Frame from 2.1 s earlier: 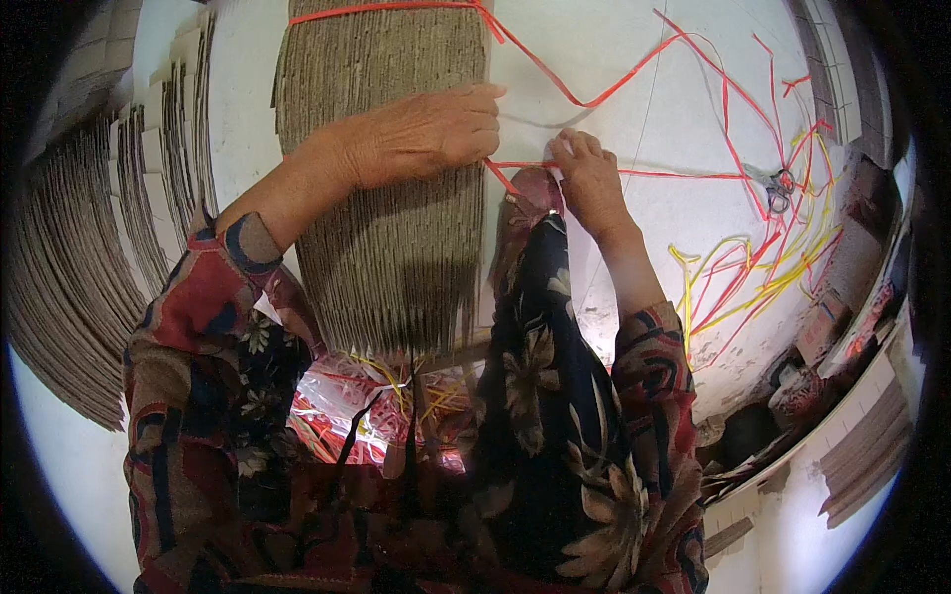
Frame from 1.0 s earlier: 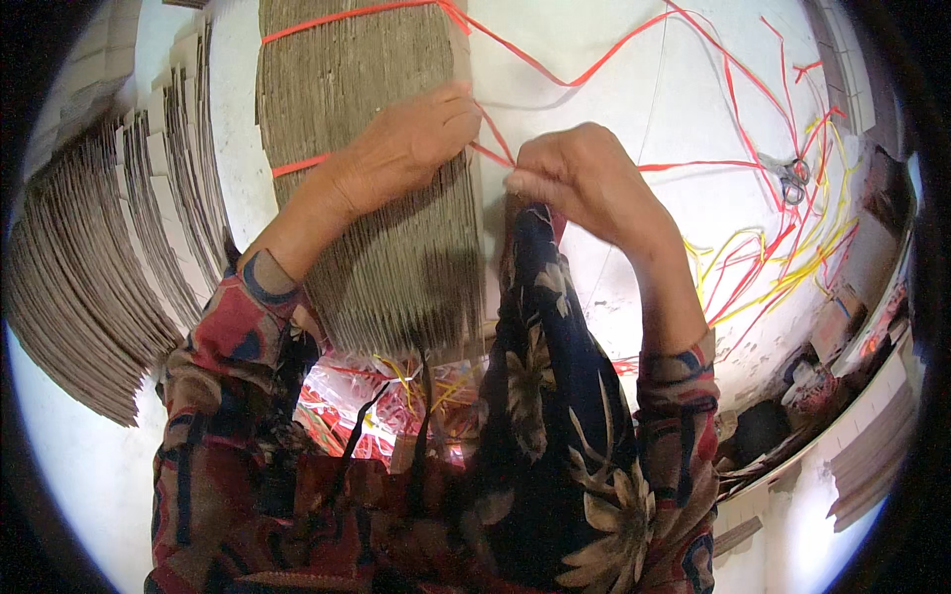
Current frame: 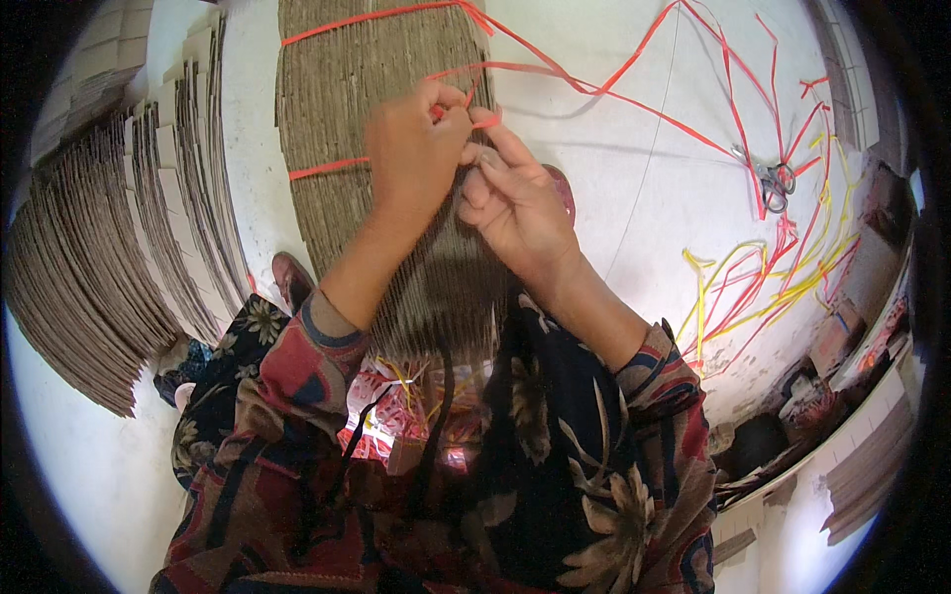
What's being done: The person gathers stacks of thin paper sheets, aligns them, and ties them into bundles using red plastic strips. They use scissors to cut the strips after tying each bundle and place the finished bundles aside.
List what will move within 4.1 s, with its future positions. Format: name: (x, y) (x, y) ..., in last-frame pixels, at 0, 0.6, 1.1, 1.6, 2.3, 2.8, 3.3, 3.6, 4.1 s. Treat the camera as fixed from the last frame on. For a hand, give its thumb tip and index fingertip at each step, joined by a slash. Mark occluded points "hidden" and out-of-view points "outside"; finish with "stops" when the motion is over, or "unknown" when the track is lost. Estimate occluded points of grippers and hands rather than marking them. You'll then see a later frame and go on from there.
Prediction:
red plastic strip: (483, 119) (491, 136) (495, 130) (497, 119) (479, 121) (502, 87) (529, 158) (495, 119) (500, 122)
left hand: (460, 107)/(456, 109) (470, 140)/(469, 144) (462, 119)/(457, 138) (453, 92)/(456, 117) (415, 153)/(425, 120) (240, 133)/(248, 147) (505, 145)/(522, 135) (483, 107)/(487, 95) (493, 114)/(485, 126)
right hand: (495, 154)/(473, 118) (498, 149)/(509, 145) (531, 104)/(515, 122) (517, 130)/(516, 115) (511, 123)/(510, 125) (514, 106)/(507, 109) (504, 115)/(498, 106) (503, 130)/(503, 117) (512, 126)/(518, 114)

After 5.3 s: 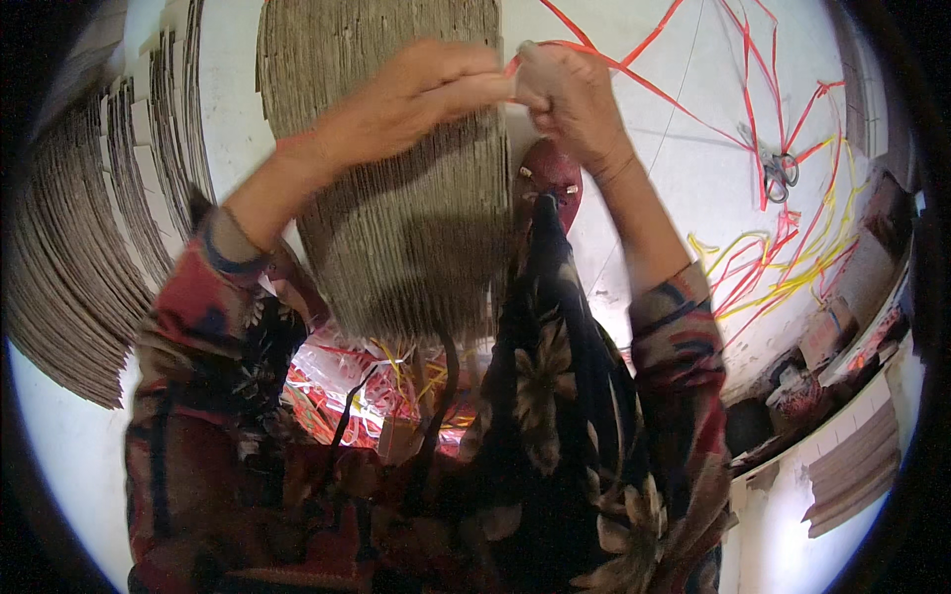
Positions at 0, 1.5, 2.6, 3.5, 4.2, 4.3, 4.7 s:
red plastic strip: (513, 67) (411, 85) (462, 96) (457, 100) (595, 95) (606, 78) (620, 117)
left hand: (491, 95)/(481, 103) (382, 51)/(361, 86) (426, 83)/(405, 89) (405, 54)/(384, 84) (596, 19)/(561, 47) (594, 7)/(559, 32) (619, 75)/(623, 53)
right hand: (551, 60)/(532, 78) (461, 56)/(480, 97) (504, 118)/(505, 124) (507, 80)/(516, 116) (500, 93)/(490, 119) (511, 92)/(498, 117) (501, 95)/(490, 80)

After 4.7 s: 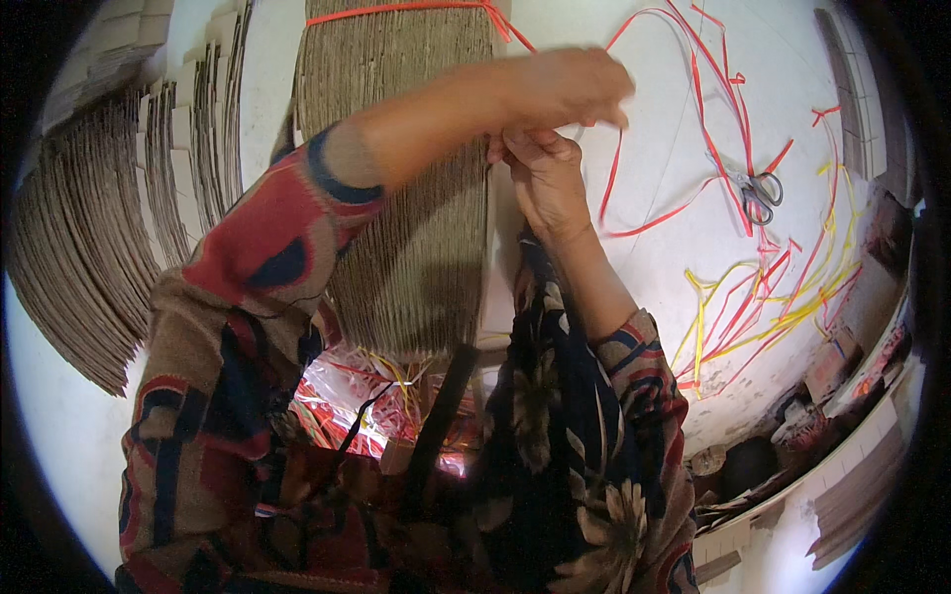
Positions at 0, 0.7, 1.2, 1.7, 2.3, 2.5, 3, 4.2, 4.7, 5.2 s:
scissors: (755, 192) (755, 192) (755, 192) (755, 192) (755, 192) (755, 192) (772, 240) (651, 207) (580, 228) (553, 200)
red plastic strip: (614, 156) (549, 146) (572, 132) (604, 97) (600, 205) (598, 209) (617, 237) (569, 230) (668, 40) (683, 105)
left hand: (611, 119)/(616, 100) (481, 138)/(492, 131) (485, 130)/(503, 119) (473, 128)/(472, 125) (473, 156)/(483, 117) (524, 202)/(532, 177) (546, 212)/(553, 203) (554, 214)/(562, 181) (606, 91)/(582, 98) (636, 123)/(606, 132)
right hand: (514, 137)/(506, 124) (505, 152)/(498, 140) (494, 135)/(500, 126) (518, 108)/(513, 122) (745, 226)/(747, 213) (779, 220)/(779, 197) (765, 248)/(761, 256) (610, 228)/(624, 182) (548, 257)/(563, 211) (519, 209)/(542, 190)

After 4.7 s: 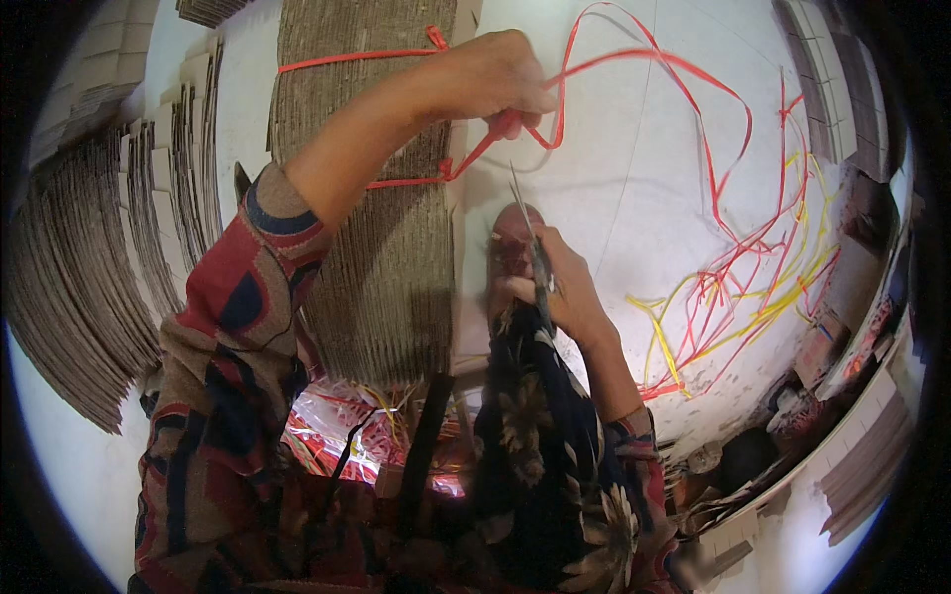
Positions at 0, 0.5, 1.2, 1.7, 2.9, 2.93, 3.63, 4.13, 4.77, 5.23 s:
scissors: (535, 252) (507, 228) (528, 216) (506, 113) (590, 187) stops
red plastic strip: (609, 56) (627, 120) (629, 44) (631, 64) (649, 98) (645, 107) (607, 123) (670, 218) (589, 158) (563, 147)
red plastic strip: (556, 144) (556, 144) (644, 80) (647, 87) (643, 64) (626, 72) (584, 74) (536, 69) (630, 129) (710, 152)
left hand: (550, 116)/(529, 126) (581, 145)/(554, 156) (550, 47)/(541, 32) (601, 31)/(572, 27) (533, 28)/(524, 15) (516, 72)/(513, 52) (309, 226)/(303, 242) (290, 189)/(305, 199) (455, 232)/(451, 225) (489, 247)/(492, 232)
right hand: (508, 282)/(522, 235) (476, 239)/(500, 217) (502, 235)/(521, 201) (472, 121)/(502, 100) (600, 151)/(574, 111) (641, 138)/(572, 92) (540, 127)/(503, 138) (716, 183)/(672, 201) (525, 229)/(495, 243) (690, 271)/(691, 238)

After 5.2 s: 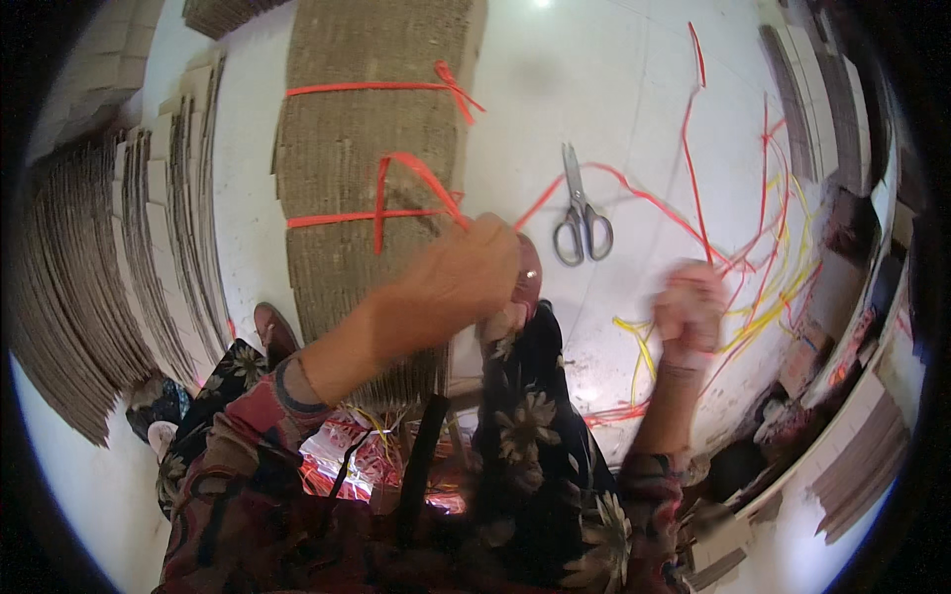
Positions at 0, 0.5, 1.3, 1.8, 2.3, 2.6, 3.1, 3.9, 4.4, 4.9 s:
bundle of brown paper sheets: (371, 156) (371, 156) outside outside stops
scissors: (580, 212) (580, 212) (580, 212) (604, 216) hidden hidden hidden hidden hidden hidden
red plastic strip: (557, 181) (508, 274) outside (437, 97) (482, 159) (482, 172) (475, 109) (321, 219) (360, 233) (360, 233)
red plastic strip: (695, 186) (761, 173) (761, 173) (761, 173) (761, 173) (761, 173) (761, 173) hidden hidden hidden
left hand: (486, 276)/(490, 262) (382, 273)/(367, 233) (296, 39)/(272, 30) (324, 192)/(326, 180) (328, 189)/(335, 183) (333, 184)/(336, 178) (333, 144)/(335, 122) (364, 503)/(358, 493) (288, 445)/(270, 440) (305, 415)/(289, 406)
right hand: (675, 295)/(675, 264) (643, 314)/(649, 314) (489, 29)/outside (587, 251)/(599, 221) (586, 219)/(581, 172) (575, 173)/(569, 159) (591, 140)/(591, 129) (367, 353)/(321, 318) (540, 302)/(524, 268) (536, 267)/(537, 233)

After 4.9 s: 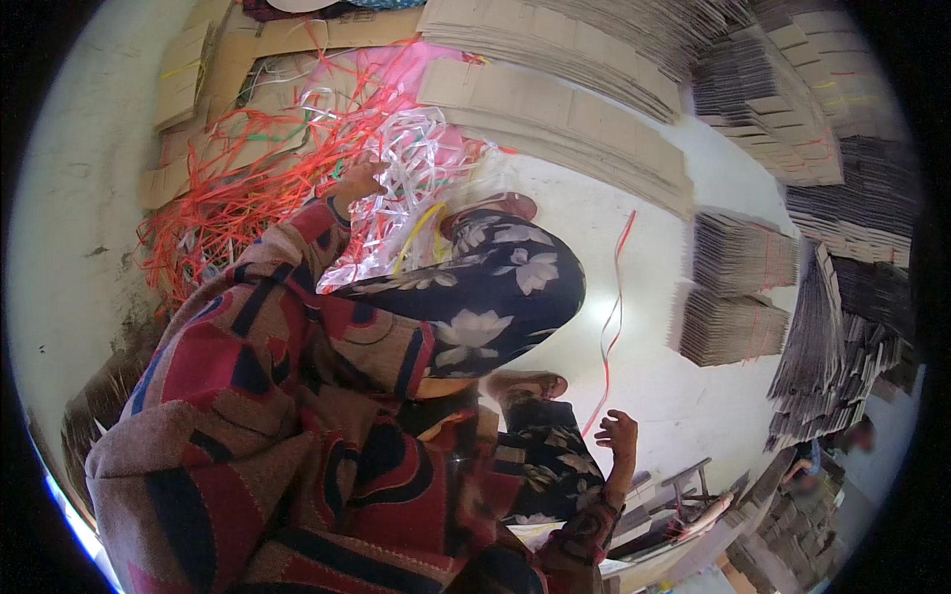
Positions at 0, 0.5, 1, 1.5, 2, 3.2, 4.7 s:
red plastic strip: (609, 342) (609, 342) (609, 342) (609, 342) (609, 342) (609, 342) (640, 338)
red plastic strip: hidden (358, 130) (578, 331) (437, 340) (399, 299) (579, 381) (559, 331)
left hand: (378, 193)/(378, 164) (373, 139)/(374, 127) (411, 371)/(476, 359) (208, 184)/(212, 163) (170, 72)/(171, 77) (591, 224)/(590, 221) (609, 259)/(620, 261)
right hand: (601, 417)/(603, 411) (618, 413)/(621, 404) (583, 350)/(552, 336) (723, 397)/(698, 408) (730, 451)/(718, 450) (565, 544)/(558, 539) (581, 389)/(591, 389)

